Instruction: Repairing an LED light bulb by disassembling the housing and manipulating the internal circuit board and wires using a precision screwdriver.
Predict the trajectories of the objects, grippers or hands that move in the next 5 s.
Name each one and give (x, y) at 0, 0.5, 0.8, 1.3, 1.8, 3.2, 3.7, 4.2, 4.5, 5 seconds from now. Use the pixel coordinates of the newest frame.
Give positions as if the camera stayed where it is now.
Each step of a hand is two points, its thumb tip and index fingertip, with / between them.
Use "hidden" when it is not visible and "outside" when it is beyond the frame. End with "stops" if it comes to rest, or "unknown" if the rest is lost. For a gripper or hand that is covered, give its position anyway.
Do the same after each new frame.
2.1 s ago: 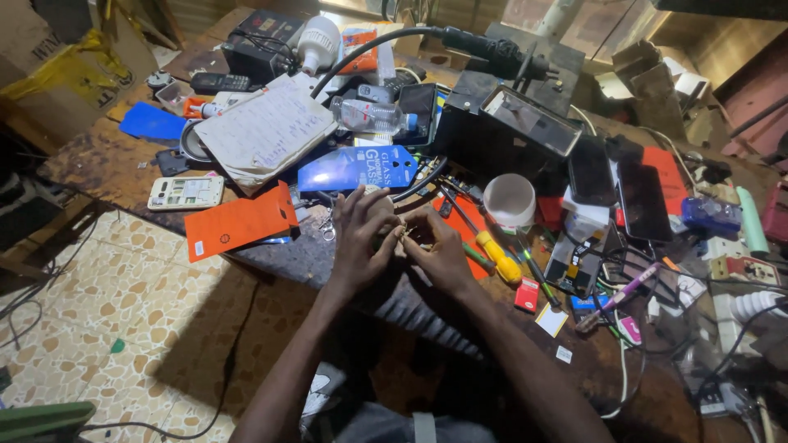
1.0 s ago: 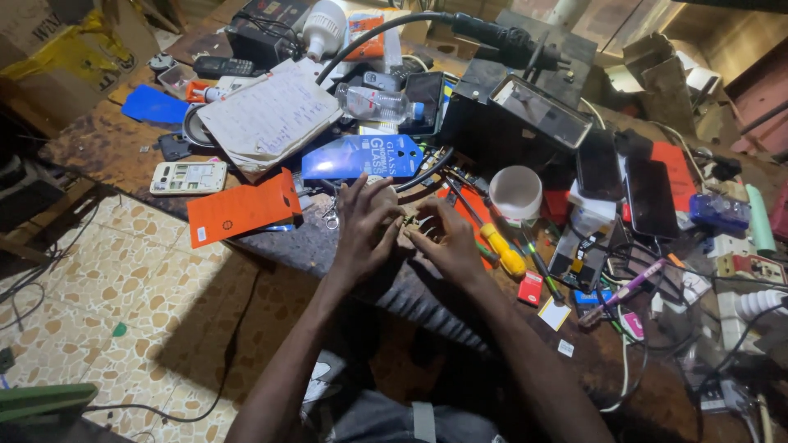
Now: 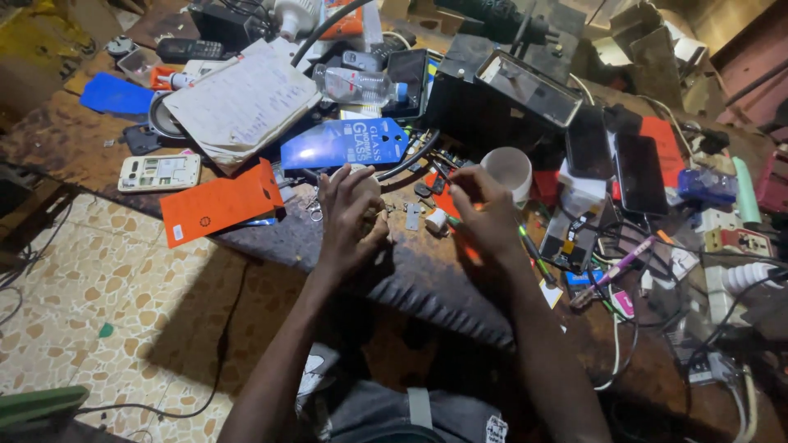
white LED bulb housing with wired parts: (362, 188) (368, 187) (369, 190) (378, 200) (392, 210) (361, 207) (365, 215) (373, 207) stops
left hand: (389, 214)/(381, 211) (392, 210)/(389, 208) (391, 209)/(390, 209) (388, 232)/(387, 213) (407, 232)/(413, 218) (369, 224)/(346, 182) (383, 221)/(384, 206) (379, 205)/(378, 206) (375, 201)/(378, 204) (371, 200)/(376, 199)
right hand: (451, 188)/(448, 177) (387, 226)/(390, 204) (388, 224)/(389, 208) (403, 237)/(408, 221) (405, 243)/(413, 223) (396, 205)/(400, 190) (390, 219)/(388, 197) (384, 215)/(389, 199) (378, 217)/(387, 193) (382, 207)/(381, 183)

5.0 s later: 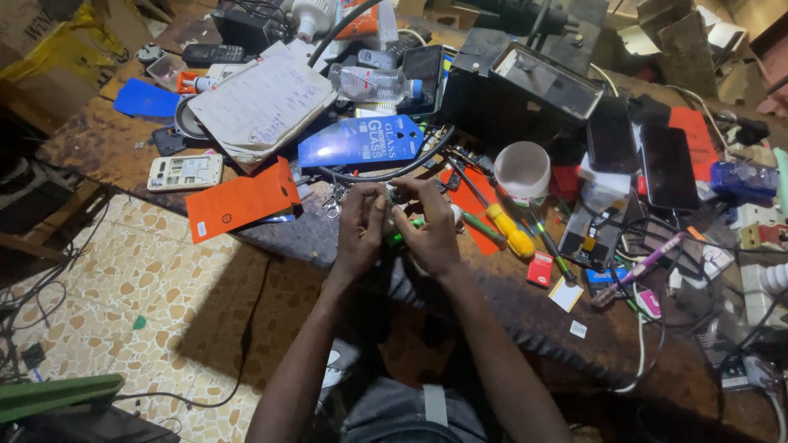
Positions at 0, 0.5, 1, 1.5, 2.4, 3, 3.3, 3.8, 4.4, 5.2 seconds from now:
left hand: (382, 197)/(387, 195) (387, 198)/(388, 194) (385, 200)/(386, 197) (383, 196)/(389, 196) (366, 199)/(349, 190) (367, 194)/(372, 198) (373, 187)/(374, 189) (390, 186)/(391, 183) (395, 187)/(389, 182) (395, 190)/(396, 185)
right hand: (393, 204)/(392, 180) (394, 202)/(394, 183) (389, 206)/(388, 184) (388, 205)/(393, 186) (338, 227)/(331, 217) (384, 191)/(370, 172) (380, 200)/(375, 178) (394, 187)/(392, 173) (397, 189)/(395, 173) (404, 196)/(406, 181)

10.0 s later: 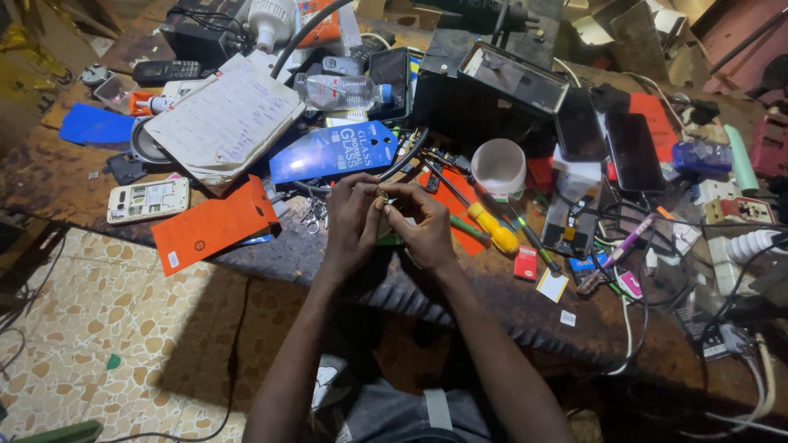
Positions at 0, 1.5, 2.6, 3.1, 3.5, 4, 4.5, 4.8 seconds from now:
white LED bulb housing with wired parts: (379, 214) (350, 210) (363, 211) (363, 210) (363, 210) (358, 209) stops
green precision screwdriver: (468, 229) (468, 229) (458, 197) (458, 196) (432, 183) (434, 180) (429, 211) (447, 197)
left hand: (382, 200)/(381, 197) (292, 178)/(308, 176) (363, 189)/(360, 189) (370, 195)/(364, 190) (369, 195)/(362, 192) (368, 196)/(361, 192) (358, 194)/(354, 195) (340, 191)/(342, 189)
right hand: (382, 207)/(382, 184) (374, 249)/(373, 230) (468, 211)/(459, 200) (462, 211)/(453, 194) (436, 197)/(431, 189) (421, 203)/(418, 188) (418, 233)/(417, 206) (441, 224)/(432, 189)

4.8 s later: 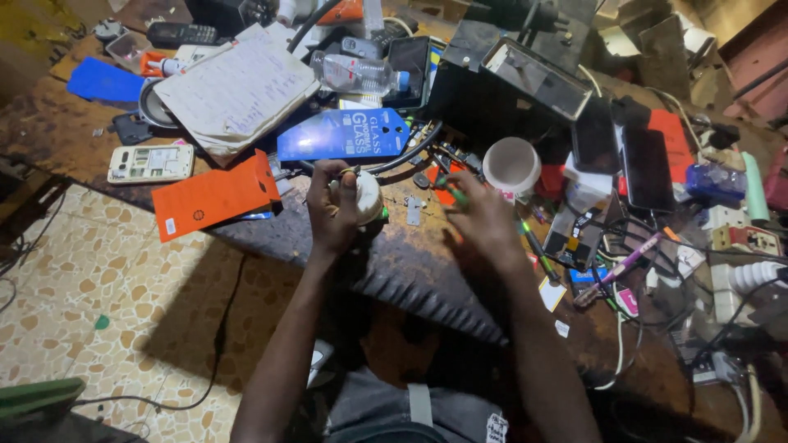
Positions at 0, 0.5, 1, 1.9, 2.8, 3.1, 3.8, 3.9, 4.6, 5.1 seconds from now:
white LED bulb housing with wired parts: (362, 197) (359, 196) (364, 202) (371, 200) (367, 199) (370, 200) (366, 195) (362, 190) (338, 187) (333, 189)
green precision screwdriver: (457, 194) (412, 215) (416, 217) (404, 187) (427, 221) (425, 228) hidden hidden hidden (432, 239)
left hand: (349, 175)/(352, 174) (325, 169)/(333, 171) (380, 181)/(370, 173) (378, 173)/(376, 173) (363, 170)/(371, 169) (373, 175)/(372, 171) (336, 168)/(344, 169) (324, 163)/(333, 164) (288, 162)/(297, 165) (298, 159)/(307, 158)
right hand: (446, 221)/(442, 185) (397, 218)/(388, 207) (401, 216)/(394, 196) (377, 196)/(378, 171) (423, 229)/(426, 202) (419, 237)/(422, 213) (388, 224)/(388, 197) (385, 222)/(385, 200) (378, 209)/(377, 189) (352, 191)/(348, 182)

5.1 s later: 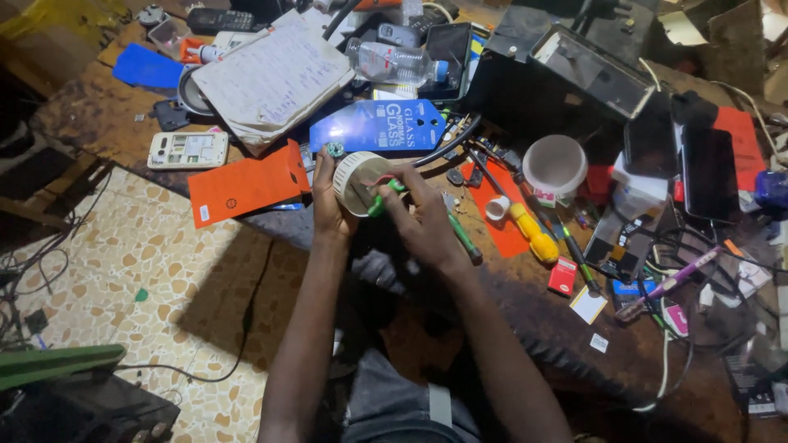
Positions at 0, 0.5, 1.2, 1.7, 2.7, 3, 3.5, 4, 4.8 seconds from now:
white LED bulb housing with wired parts: (361, 183) (366, 189) (383, 172) (379, 165) (389, 169) stops
left hand: (326, 150)/(335, 149) (325, 151)/(334, 155) (362, 154)/(365, 136) (346, 153)/(368, 137) (357, 152)/(383, 136) (379, 161)/(390, 141) (381, 181)/(385, 157) (385, 164)/(392, 148) (388, 163)/(391, 147)
right hand: (380, 188)/(376, 178) (368, 200)/(371, 192) (391, 180)/(397, 180) (385, 188)/(402, 191) (368, 182)/(399, 156) (377, 186)/(402, 153) (381, 196)/(412, 170) (386, 197)/(417, 158) (394, 192)/(415, 160)

